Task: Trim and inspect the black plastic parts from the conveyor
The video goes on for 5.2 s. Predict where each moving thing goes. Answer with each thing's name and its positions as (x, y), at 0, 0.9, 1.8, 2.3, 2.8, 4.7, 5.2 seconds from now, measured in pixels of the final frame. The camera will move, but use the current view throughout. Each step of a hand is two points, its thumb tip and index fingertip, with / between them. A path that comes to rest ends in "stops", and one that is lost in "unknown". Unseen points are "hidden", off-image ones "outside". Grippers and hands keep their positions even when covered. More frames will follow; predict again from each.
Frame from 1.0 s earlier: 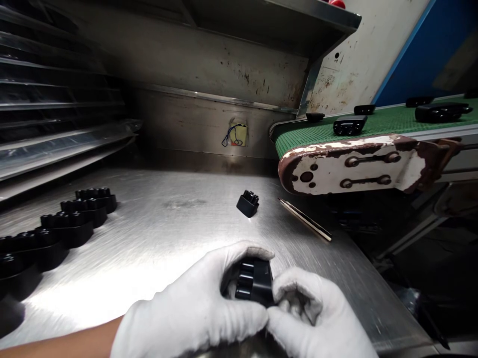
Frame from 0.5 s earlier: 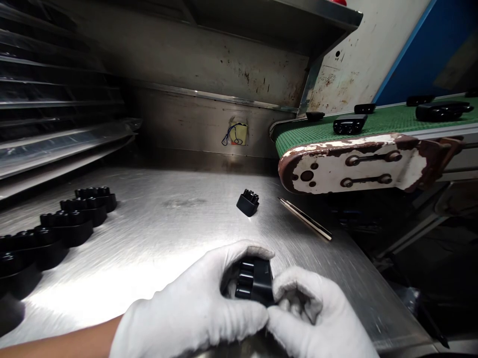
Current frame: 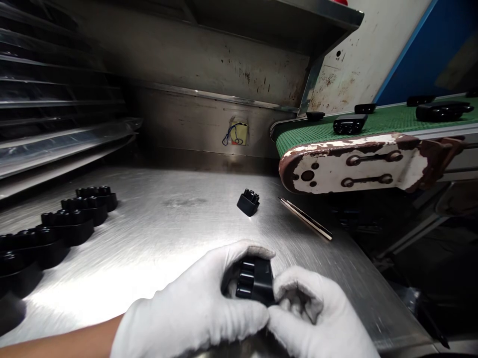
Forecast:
left hand: (283, 321)/(284, 266) (283, 324)/(285, 262) (284, 329)/(284, 266) (291, 326)/(286, 274) (287, 330)/(286, 269) (271, 335)/(266, 318) (282, 335)/(267, 340)

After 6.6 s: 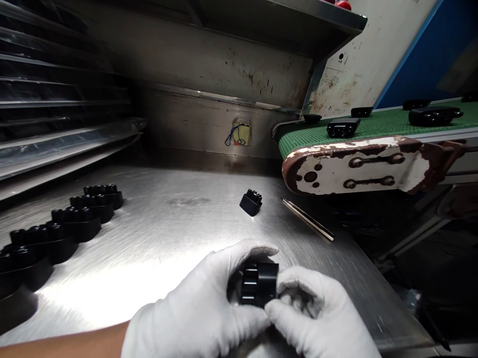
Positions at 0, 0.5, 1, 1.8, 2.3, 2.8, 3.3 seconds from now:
glossy black plastic part: (259, 284) (263, 291) (260, 289) (259, 296) (258, 295) (257, 298) (256, 303)
left hand: (287, 321)/(280, 285) (281, 325)/(286, 292) (282, 328)/(287, 285) (263, 330)/(279, 278) (262, 326)/(277, 273) (267, 335)/(276, 304) (289, 347)/(280, 314)
right hand: (266, 305)/(266, 306) (273, 315)/(274, 321) (273, 304)/(281, 313) (273, 303)/(283, 308) (271, 297)/(280, 299) (270, 296)/(276, 285) (266, 293)/(274, 298)

